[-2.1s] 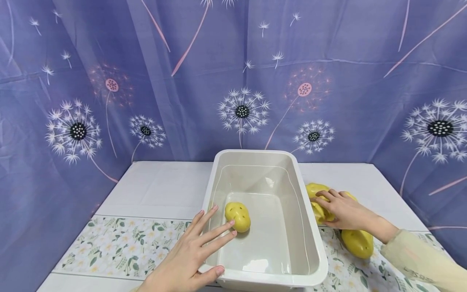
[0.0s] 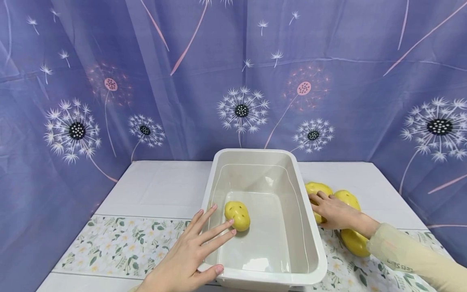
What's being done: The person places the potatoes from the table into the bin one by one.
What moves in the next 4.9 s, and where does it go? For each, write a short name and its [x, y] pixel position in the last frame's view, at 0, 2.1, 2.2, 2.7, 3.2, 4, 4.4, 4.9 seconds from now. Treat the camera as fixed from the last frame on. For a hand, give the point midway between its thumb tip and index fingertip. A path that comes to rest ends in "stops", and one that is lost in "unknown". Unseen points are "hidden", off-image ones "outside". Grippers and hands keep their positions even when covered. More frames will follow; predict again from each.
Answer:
yellow potato: [319, 213] [323, 212] [322, 211] [323, 208] [325, 203] [328, 195] [328, 191] [327, 189]
right hand: [310, 214] [320, 213] [320, 212] [319, 209] [322, 205] [326, 196] [328, 194] [327, 191]

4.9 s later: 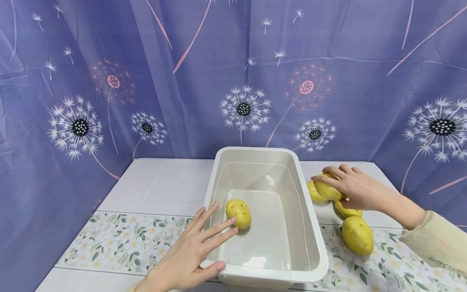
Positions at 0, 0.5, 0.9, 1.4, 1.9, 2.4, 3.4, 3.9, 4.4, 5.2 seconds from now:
yellow potato: [329, 187] [327, 185] [325, 184] [324, 182] [320, 183] [317, 181] [307, 182] [299, 182] [296, 181] [286, 179]
right hand: [328, 190] [326, 188] [324, 187] [324, 186] [321, 185] [317, 184] [305, 186] [299, 186] [295, 185] [286, 183]

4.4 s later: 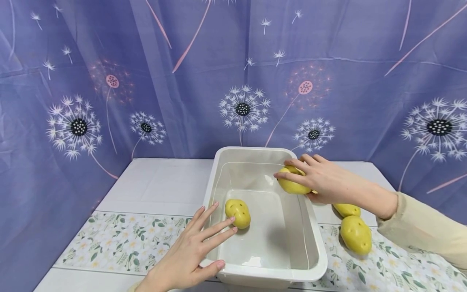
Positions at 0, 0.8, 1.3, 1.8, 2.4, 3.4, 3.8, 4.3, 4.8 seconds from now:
yellow potato: [295, 180] [285, 178] [280, 176] [277, 172] [275, 170] [272, 170] stops
right hand: [294, 184] [285, 183] [280, 180] [277, 175] [274, 173] [272, 172] stops

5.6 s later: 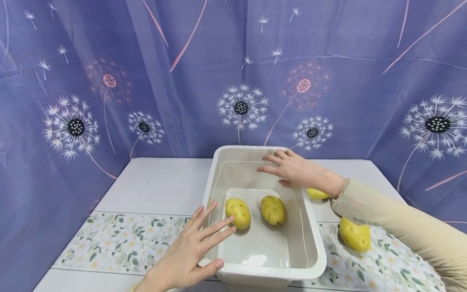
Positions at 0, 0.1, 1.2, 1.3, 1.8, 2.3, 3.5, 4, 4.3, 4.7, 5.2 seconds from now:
right hand: [272, 176] [272, 177] [277, 180] [278, 180] [280, 182] [284, 189] [299, 195] [303, 193] [305, 191] [306, 187] [308, 183]

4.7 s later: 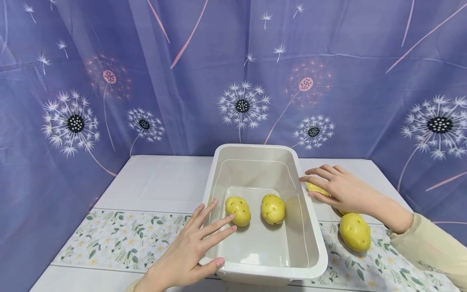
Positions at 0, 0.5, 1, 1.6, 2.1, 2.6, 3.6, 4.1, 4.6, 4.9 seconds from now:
right hand: [307, 186] [310, 182] [312, 178] [315, 175] [315, 174] [313, 175] [314, 181] [315, 183] [314, 186] [314, 188]

